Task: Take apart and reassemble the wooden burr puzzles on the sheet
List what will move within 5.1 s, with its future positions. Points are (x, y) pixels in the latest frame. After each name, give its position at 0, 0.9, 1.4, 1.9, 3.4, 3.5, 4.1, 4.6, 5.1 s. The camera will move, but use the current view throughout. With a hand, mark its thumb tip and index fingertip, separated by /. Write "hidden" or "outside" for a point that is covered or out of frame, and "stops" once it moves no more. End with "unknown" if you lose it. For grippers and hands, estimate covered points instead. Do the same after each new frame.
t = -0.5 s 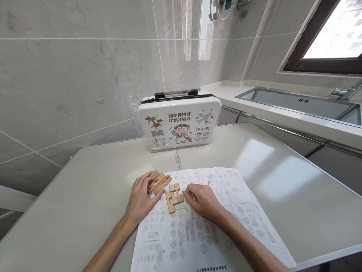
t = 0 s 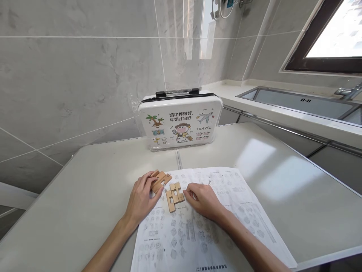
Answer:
dark wooden slat burr puzzle: (160, 181) (159, 180) (158, 179) (158, 178) (172, 170) (184, 168) (207, 187) (187, 178) (190, 180)
left hand: (161, 187)/(158, 180) (159, 186)/(157, 181) (158, 184)/(156, 181) (158, 184)/(156, 180) (174, 176)/(173, 175) (186, 174)/(187, 175) (200, 184)/(209, 186) (182, 175)/(188, 172) (187, 178)/(192, 177)
right hand: (187, 191)/(194, 199) (187, 191)/(195, 199) (187, 192)/(195, 199) (187, 191)/(194, 200) (193, 175)/(190, 178) (204, 167)/(194, 168) (216, 160)/(206, 164) (198, 172)/(191, 165) (193, 180)/(190, 169)

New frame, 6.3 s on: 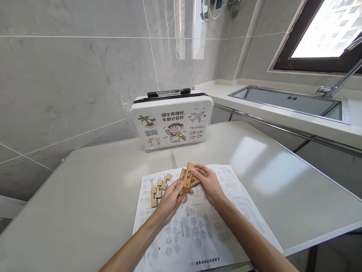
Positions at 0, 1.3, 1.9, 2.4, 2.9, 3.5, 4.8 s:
dark wooden slat burr puzzle: (189, 178) (185, 190) (186, 190) (182, 189) (181, 187) (179, 186) (171, 177)
left hand: (184, 180)/(191, 178) (183, 182)/(191, 189) (183, 182)/(190, 191) (181, 180)/(185, 190) (179, 181)/(186, 192) (179, 180)/(184, 190) (169, 178)/(176, 187)
right hand: (193, 170)/(193, 165) (193, 175)/(198, 170) (192, 175)/(193, 171) (186, 179)/(188, 176) (189, 175)/(192, 173) (184, 182)/(186, 178) (196, 186)/(192, 186)

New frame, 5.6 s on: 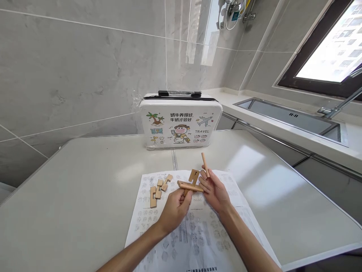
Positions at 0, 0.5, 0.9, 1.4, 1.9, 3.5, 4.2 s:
dark wooden slat burr puzzle: (193, 184) (198, 187) (203, 196) (196, 192) (197, 194) (191, 191) (189, 192)
left hand: (194, 190)/(190, 204) (198, 199)/(196, 204) (196, 194)/(198, 200) (187, 185)/(186, 194) (189, 186)/(188, 196) (194, 193)/(191, 178) (202, 210)/(184, 173)
right hand: (208, 169)/(205, 169) (207, 169)/(204, 169) (207, 169)/(206, 176) (207, 172)/(203, 176) (202, 176)/(201, 180) (192, 179)/(193, 184) (187, 184)/(182, 181)

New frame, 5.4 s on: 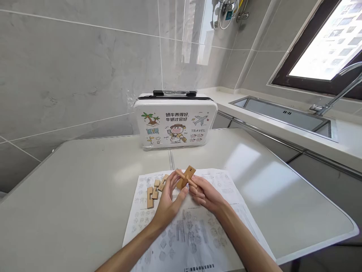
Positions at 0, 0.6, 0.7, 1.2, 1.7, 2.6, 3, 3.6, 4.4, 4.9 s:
dark wooden slat burr puzzle: (186, 178) (212, 162) (214, 163) (221, 166) stops
light wooden C-notched piece: (149, 198) (149, 198) (149, 198) (149, 198) (149, 198) hidden hidden hidden hidden (151, 191)
light wooden notched piece: (163, 182) (163, 182) (163, 182) (163, 182) (163, 182) (163, 182) (163, 182) (163, 182) (163, 182) (171, 191)
light wooden narrow-necked piece: (156, 190) (156, 190) (156, 190) (156, 190) (156, 190) (156, 190) (156, 190) (156, 190) (165, 197) (166, 198)
left hand: (185, 187)/(179, 171) (185, 186)/(182, 174) (186, 186)/(183, 175) (186, 186)/(185, 177) (186, 186)/(185, 179) (174, 193)/(176, 181) (166, 198)/(169, 174) (163, 198)/(164, 177) (171, 212)/(170, 188) (160, 207)/(156, 184)
right hand: (191, 175)/(192, 184) (209, 165)/(209, 165) (210, 165)/(211, 165) (216, 165)/(215, 167) (220, 163)/(217, 168) (184, 177)/(186, 183) (184, 178)/(185, 184) (184, 178)/(185, 185) (180, 186)/(181, 187) (172, 202)/(174, 197)

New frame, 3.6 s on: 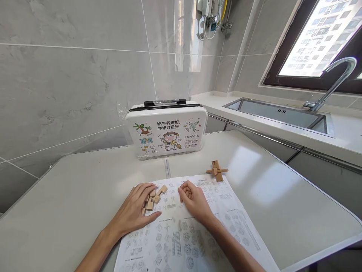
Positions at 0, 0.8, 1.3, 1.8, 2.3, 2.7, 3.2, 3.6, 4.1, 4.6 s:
light wooden C-notched piece: hidden hidden (145, 204) (148, 200) (153, 204) (155, 204) (160, 206) (162, 208) (159, 203) (150, 192)
light wooden notched piece: (160, 194) (160, 194) (165, 202) (166, 202) (163, 204) (160, 204) (162, 203) (162, 202) (159, 197) (149, 188)
light wooden narrow-necked piece: (151, 201) (159, 209) (159, 211) (159, 211) (159, 211) hidden hidden hidden hidden (161, 210)
left hand: (158, 210)/(159, 188) (166, 225)/(165, 198) (155, 220)/(151, 195) (156, 211)/(153, 189) (161, 216)/(159, 192) (164, 217)/(160, 193) (168, 221)/(164, 194) (169, 223)/(165, 195) (166, 214)/(162, 191) (157, 195)/(152, 183)
right hand: (178, 188)/(180, 195) (175, 196)/(176, 197) (168, 214)/(170, 208) (168, 212)/(166, 207) (169, 214)/(164, 205) (168, 214)/(164, 203) (166, 210)/(168, 204) (168, 207)/(171, 203) (168, 206)/(169, 197) (165, 228)/(159, 215)

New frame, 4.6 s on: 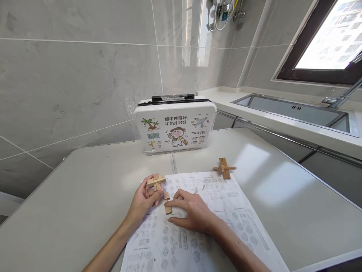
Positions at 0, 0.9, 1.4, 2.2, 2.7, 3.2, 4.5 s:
light wooden C-notched piece: (157, 185) (161, 187) (165, 191) (168, 194) (169, 197) (170, 199) (182, 179)
light wooden notched piece: (156, 181) (160, 182) (164, 186) (166, 190) (166, 194) (166, 195) (181, 179)
light wooden narrow-necked piece: (167, 203) (175, 193) (175, 192) (174, 196) (173, 197) (173, 199) (184, 178)
left hand: (164, 188)/(159, 176) (170, 194)/(161, 177) (173, 199)/(164, 180) (175, 205)/(169, 184) (176, 207)/(172, 187) (178, 208)/(174, 189) (171, 200)/(168, 180)
right hand: (171, 220)/(166, 208) (178, 196)/(176, 195) (179, 194)/(176, 190) (178, 199)/(174, 195) (178, 200)/(171, 195) (177, 202)/(171, 197) (189, 178)/(189, 189)

